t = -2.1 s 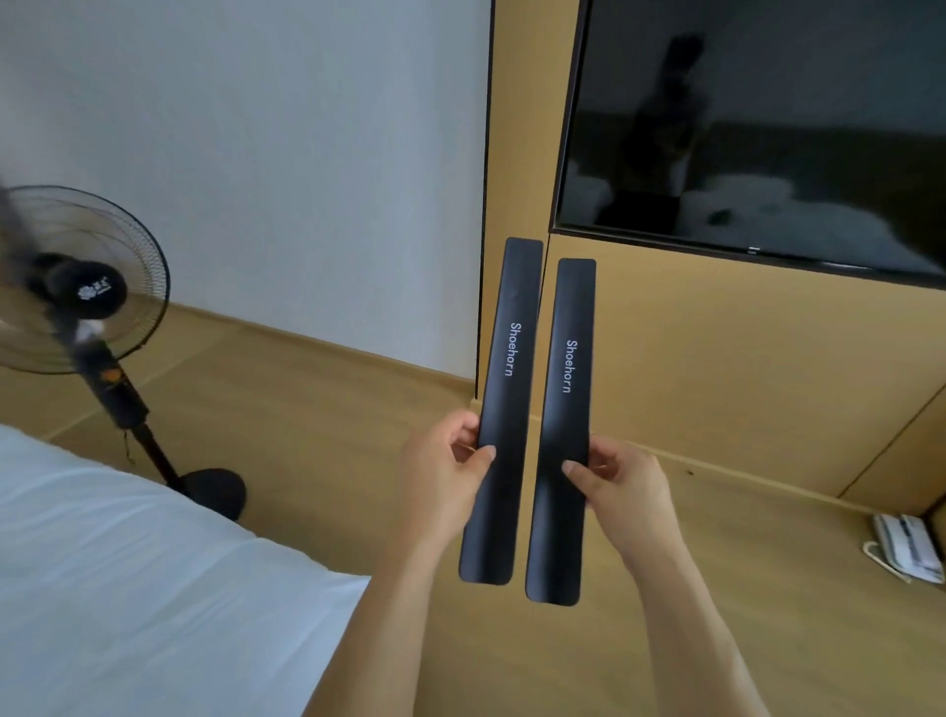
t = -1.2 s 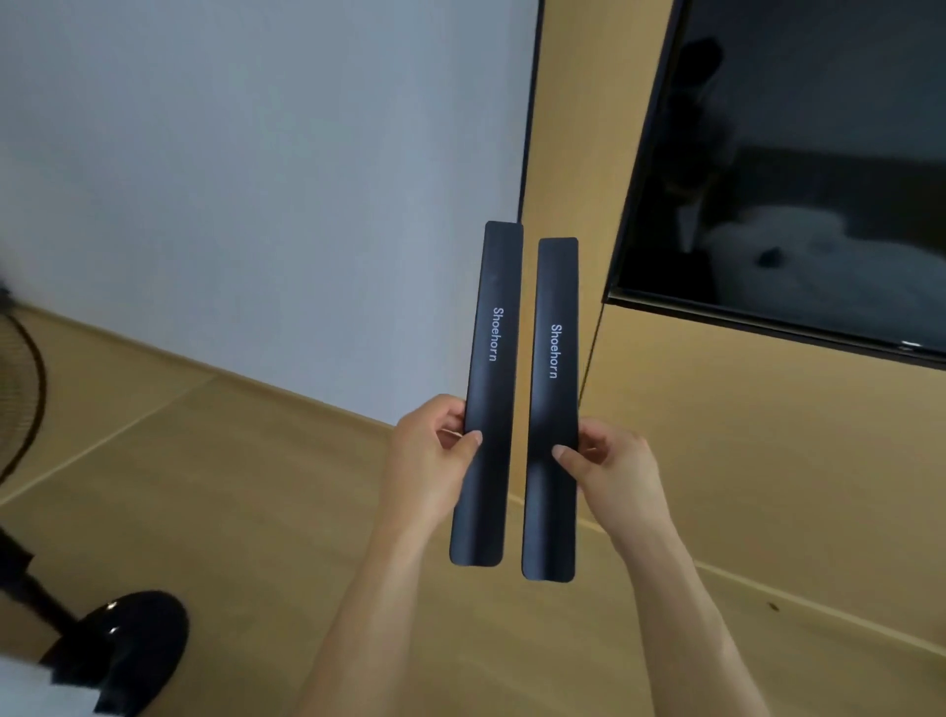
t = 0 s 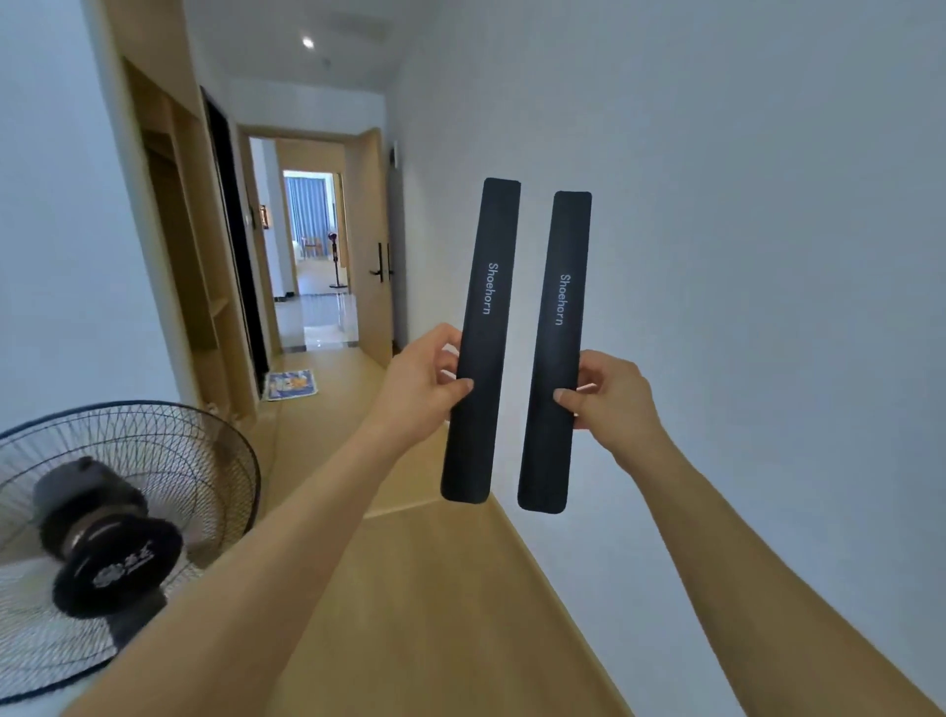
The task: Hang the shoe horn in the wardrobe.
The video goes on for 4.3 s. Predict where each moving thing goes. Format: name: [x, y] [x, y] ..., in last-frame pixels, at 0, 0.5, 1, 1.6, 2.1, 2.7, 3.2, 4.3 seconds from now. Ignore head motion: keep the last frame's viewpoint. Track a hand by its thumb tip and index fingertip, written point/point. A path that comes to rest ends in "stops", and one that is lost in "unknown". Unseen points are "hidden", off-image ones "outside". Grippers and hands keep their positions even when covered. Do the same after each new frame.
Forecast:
black shoehorn: [483, 340] [419, 261] [402, 252] [384, 245] [349, 237] [327, 236] [313, 236] [232, 227]
black shoehorn: [557, 350] [460, 267] [434, 256] [404, 248] [365, 240] [341, 240] [325, 240] [242, 229]
left hand: [472, 378]/[474, 353] [417, 280]/[419, 260] [401, 267]/[400, 251] [384, 256]/[383, 244] [349, 245]/[347, 237] [327, 242]/[326, 235] [315, 241]/[312, 235] [237, 234]/[237, 228]
right hand: [558, 392]/[554, 370] [461, 290]/[458, 269] [433, 270]/[433, 256] [404, 259]/[402, 248] [366, 249]/[364, 240] [343, 247]/[340, 241] [327, 247]/[324, 243] [243, 237]/[243, 231]

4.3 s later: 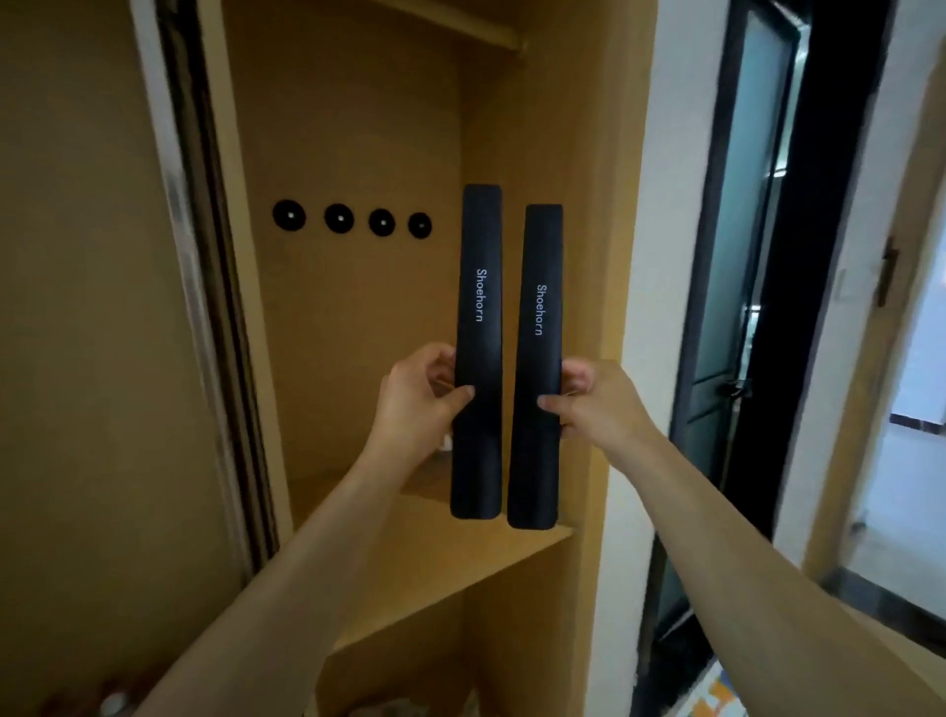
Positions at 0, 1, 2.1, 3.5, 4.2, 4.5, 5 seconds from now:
black shoehorn: [479, 352] [358, 292] [293, 243] [303, 234] stops
black shoehorn: [538, 365] [395, 299] [364, 277] [346, 243] stops
left hand: [474, 390]/[474, 364] [352, 315]/[354, 308] [283, 262]/[285, 258] [331, 256]/[328, 255] [317, 249]/[312, 250] [310, 259]/[280, 241] [308, 260]/[282, 243]
right hand: [535, 400]/[532, 375] [397, 322]/[390, 311] [363, 297]/[359, 286] [345, 257]/[349, 254] [351, 268]/[353, 264] stops

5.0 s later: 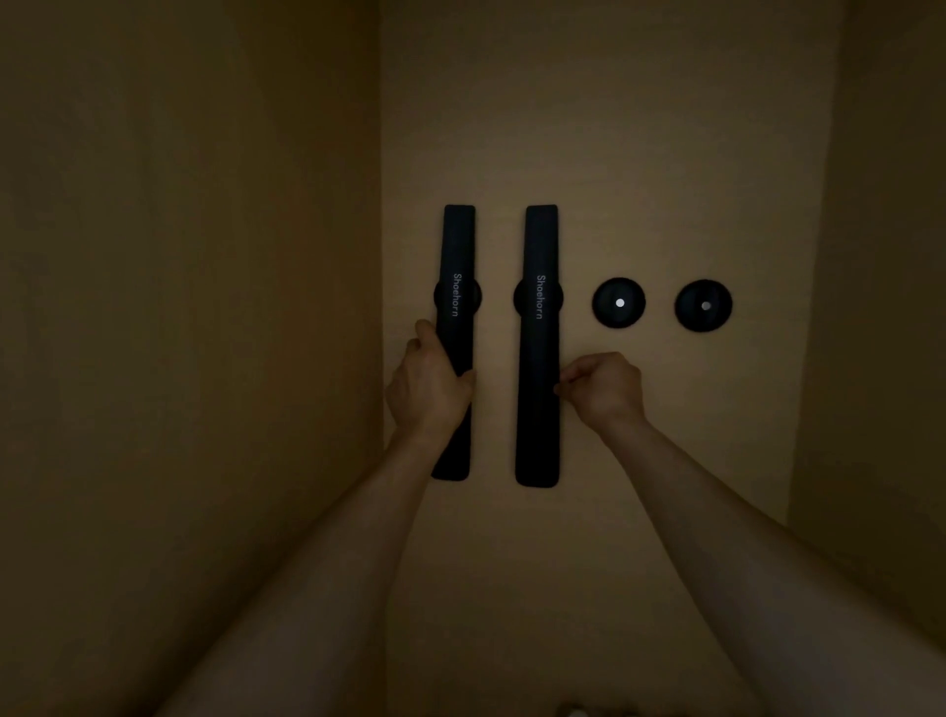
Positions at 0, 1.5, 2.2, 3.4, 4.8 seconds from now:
left hand: [476, 371]/[438, 342] [554, 520]/[528, 471] unknown
right hand: [558, 388]/[559, 381] [619, 558]/[631, 504] unknown

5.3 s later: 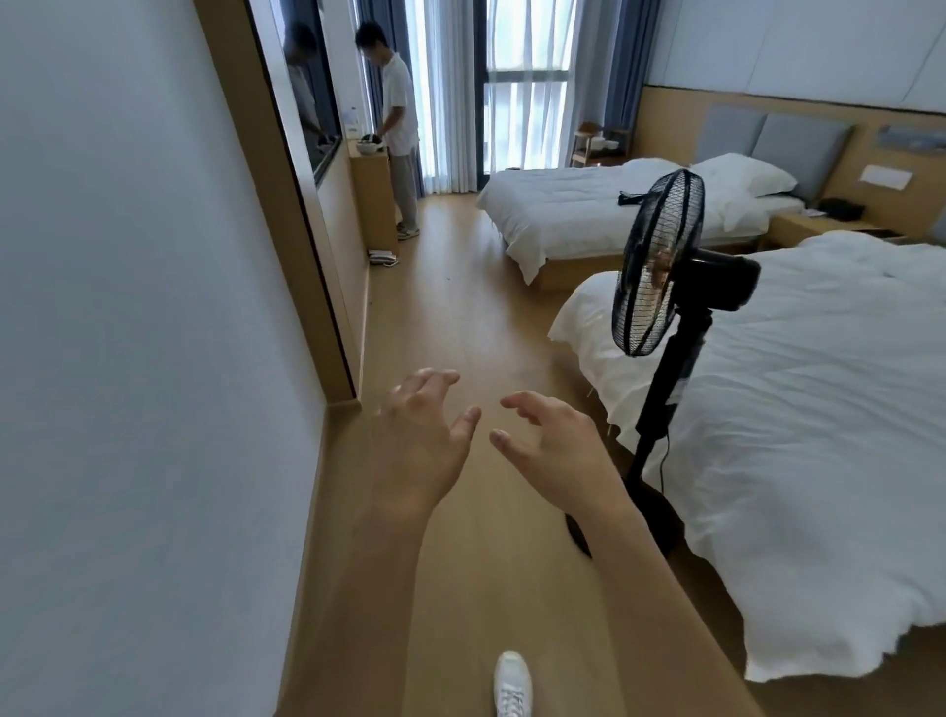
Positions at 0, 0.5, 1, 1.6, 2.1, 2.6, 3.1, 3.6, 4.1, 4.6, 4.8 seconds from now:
left hand: [476, 404]/[458, 367] [456, 272]/[442, 253] [449, 236]/[441, 225] [453, 196]/[449, 189] [490, 162]/[486, 155] [533, 161]/[534, 155] [567, 147]/[571, 143] [617, 137]/[622, 134] [673, 140]/[679, 137] [730, 135]/[738, 133] [743, 143]/[752, 140]
right hand: [489, 430]/[496, 399] [469, 280]/[476, 261] [463, 244]/[472, 234] [460, 201]/[470, 194] [494, 167]/[501, 161] [536, 165]/[546, 158] [576, 154]/[588, 151] [617, 146]/[629, 142] [669, 147]/[682, 145] [724, 141]/[737, 139] [740, 146]/[753, 145]

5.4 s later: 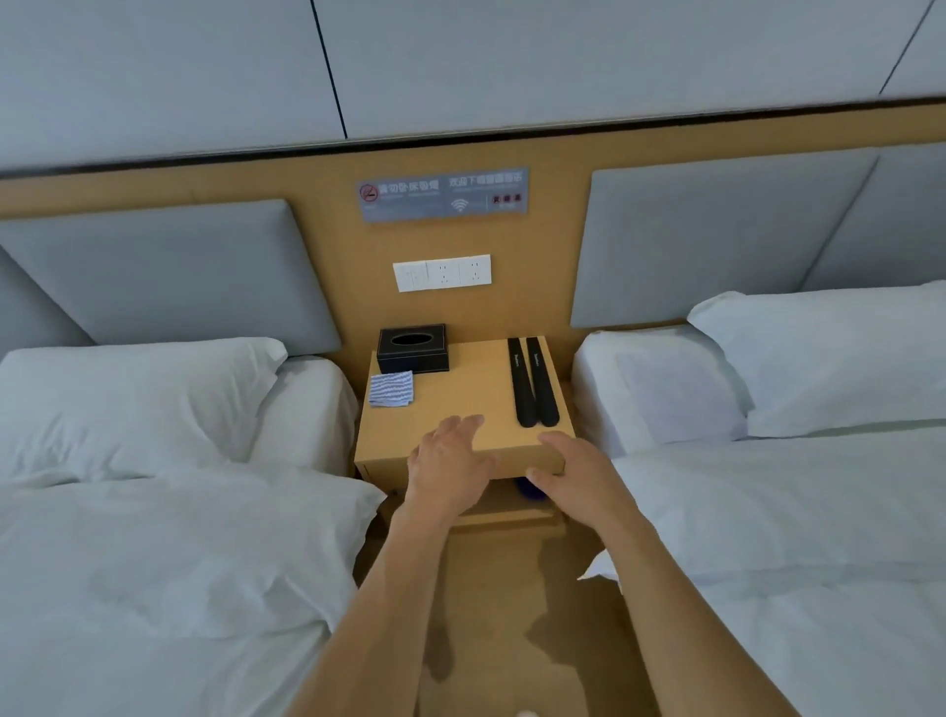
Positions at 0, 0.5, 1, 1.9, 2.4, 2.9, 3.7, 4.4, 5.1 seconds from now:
black shoehorn: [520, 380] [520, 380] [520, 380] [524, 376] [569, 322] [636, 281] [838, 249] hidden hidden
black shoehorn: [541, 380] [541, 380] [541, 380] [543, 382] [590, 337] [683, 290] [893, 292] hidden hidden
left hand: [497, 451]/[481, 411] [520, 383]/[511, 364] [519, 367]/[511, 356] [521, 388]/[517, 387] [565, 336]/[560, 336] [632, 296]/[631, 292] [791, 275]/[795, 266] unknown
right hand: [527, 467]/[537, 430] [554, 395]/[559, 378] [549, 376]/[555, 375] [551, 391]/[553, 391] [600, 353]/[598, 349] [686, 313]/[689, 309] [848, 342]/[865, 327] unknown

